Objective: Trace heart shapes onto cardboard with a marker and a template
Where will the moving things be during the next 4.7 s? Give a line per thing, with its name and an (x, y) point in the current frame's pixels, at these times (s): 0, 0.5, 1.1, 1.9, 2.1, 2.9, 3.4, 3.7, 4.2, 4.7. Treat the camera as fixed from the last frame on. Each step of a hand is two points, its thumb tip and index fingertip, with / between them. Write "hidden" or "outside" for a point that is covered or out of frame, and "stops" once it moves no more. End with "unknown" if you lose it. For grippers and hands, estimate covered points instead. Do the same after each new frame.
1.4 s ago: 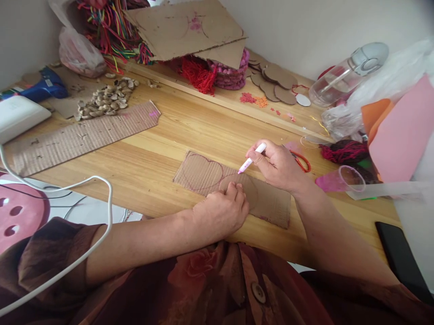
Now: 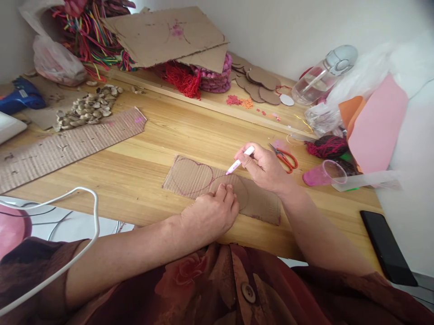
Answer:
white marker with pink tip: (240, 161) (352, 143) (334, 172) (332, 177) (331, 175) (334, 172) (337, 164) (380, 154) (254, 161) (244, 161)
clear plastic cup with pink ink: (325, 174) (325, 174) (325, 174) (324, 172) (321, 171) (323, 170) (322, 162) stops
left hand: (228, 207)/(234, 196) (218, 204)/(232, 197) (213, 202)/(231, 197) (216, 203)/(231, 198) (216, 202)/(231, 197) (217, 204)/(231, 198) (220, 208)/(234, 196) (220, 209)/(233, 197) (224, 206)/(233, 196) (226, 207)/(233, 197)
right hand: (238, 155)/(238, 160) (359, 131)/(353, 136) (333, 165)/(332, 172) (329, 175)/(326, 173) (331, 174)/(325, 172) (333, 166)/(329, 167) (337, 156)/(336, 157) (388, 144)/(374, 145) (250, 156)/(253, 159) (240, 157)/(243, 160)

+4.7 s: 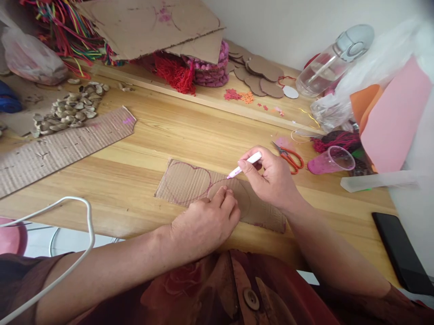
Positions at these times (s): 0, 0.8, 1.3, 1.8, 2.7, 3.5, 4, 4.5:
white marker with pink tip: (244, 165) (242, 165) (240, 165) (259, 167) (268, 184) (269, 190) (259, 177) (276, 202)
left hand: (225, 215)/(233, 203) (226, 215)/(233, 202) (228, 215)/(233, 203) (222, 212)/(232, 201) (218, 211)/(234, 199) (218, 207)/(232, 198) (218, 207)/(231, 199) (216, 204)/(233, 199)
right hand: (239, 161)/(243, 164) (237, 161)/(240, 165) (235, 161)/(239, 164) (255, 162)/(258, 166) (265, 180)/(266, 184) (266, 187)/(267, 191) (255, 174)/(256, 177) (273, 198)/(273, 203)

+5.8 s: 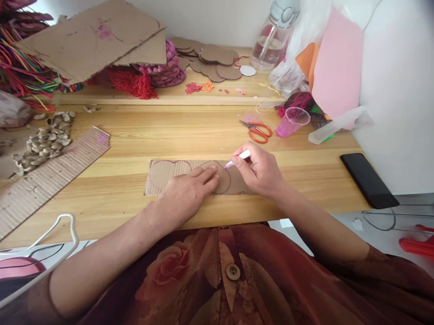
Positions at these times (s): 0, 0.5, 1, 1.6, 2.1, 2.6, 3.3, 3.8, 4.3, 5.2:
white marker with pink tip: (237, 160) (245, 174) (242, 192) (250, 182) (282, 148) (304, 113) (300, 138) (301, 136) (316, 119) (226, 195)
clear plastic cup with pink ink: (293, 122) (293, 122) (293, 122) (293, 122) (293, 122) (293, 122) (295, 132) (298, 134) (297, 123) (297, 123)
left hand: (201, 185)/(217, 179) (204, 185)/(217, 179) (206, 183)/(220, 183) (204, 181)/(220, 183) (199, 180)/(220, 181) (195, 182)/(219, 181) (197, 181)/(220, 181) (195, 181)/(219, 180) (201, 181)/(220, 180) (213, 182)/(221, 184)
right hand: (234, 158)/(237, 161) (242, 173)/(244, 177) (239, 190)/(240, 194) (246, 178)/(247, 182) (284, 143)/(280, 145) (304, 102)/(307, 114) (297, 136)/(295, 135) (300, 134)/(296, 135) (313, 110)/(314, 115) (225, 198)/(221, 195)

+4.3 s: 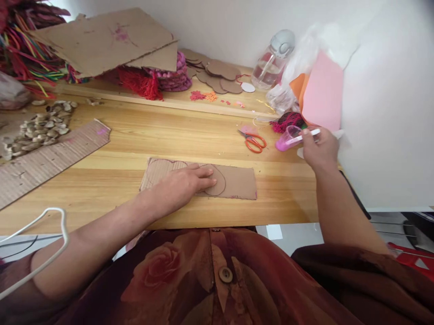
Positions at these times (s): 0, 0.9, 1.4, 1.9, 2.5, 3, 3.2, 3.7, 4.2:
white marker with pink tip: (303, 136) (221, 195) (214, 196) (213, 200) (214, 201) (225, 204) (221, 203) (237, 193) (237, 193)
left hand: (197, 182)/(215, 183) (208, 185)/(215, 187) (207, 185)/(212, 189) (207, 185)/(213, 188) (208, 186)/(214, 186) (205, 182)/(215, 186) (203, 182)/(215, 186) (207, 182)/(215, 186) (207, 182)/(216, 186)
right hand: (301, 129)/(301, 133) (220, 198)/(216, 195) (211, 199)/(208, 197) (210, 203)/(208, 202) (212, 206)/(208, 203) (222, 207)/(218, 205) (219, 209)/(216, 205) (235, 197)/(233, 195) (236, 193)/(233, 192)

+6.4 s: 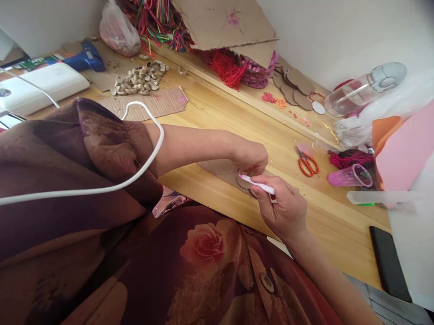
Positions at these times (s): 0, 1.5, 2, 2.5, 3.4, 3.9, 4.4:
white marker with pink tip: (257, 184) (244, 191) (250, 172) (252, 183) (255, 184) (254, 187) (258, 193)
left hand: (242, 170)/(248, 181) (245, 170)/(254, 180) (250, 169)/(251, 172) (244, 171)/(250, 180) (244, 170)/(253, 180) (247, 172)/(255, 179) (244, 172)/(249, 180)
right hand: (253, 187)/(252, 181) (237, 190)/(241, 194) (245, 171)/(247, 171) (247, 182)/(248, 182) (249, 182)/(249, 182) (251, 188)/(250, 185) (254, 194)/(252, 190)

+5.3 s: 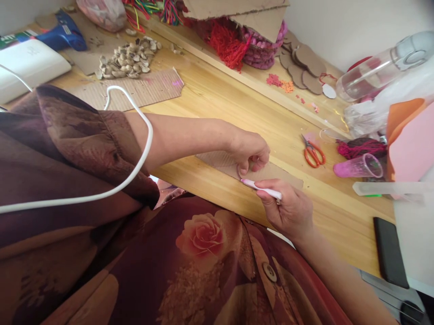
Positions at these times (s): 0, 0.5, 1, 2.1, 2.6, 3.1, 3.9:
white marker with pink tip: (261, 188) (269, 190) (274, 190) (268, 194) (273, 195) (270, 194) (324, 273)
right hand: (258, 192)/(257, 187) (267, 191)/(266, 188) (271, 192)/(269, 188) (264, 198)/(260, 194) (271, 196)/(268, 192) (269, 195)/(265, 191) (293, 255)/(287, 244)

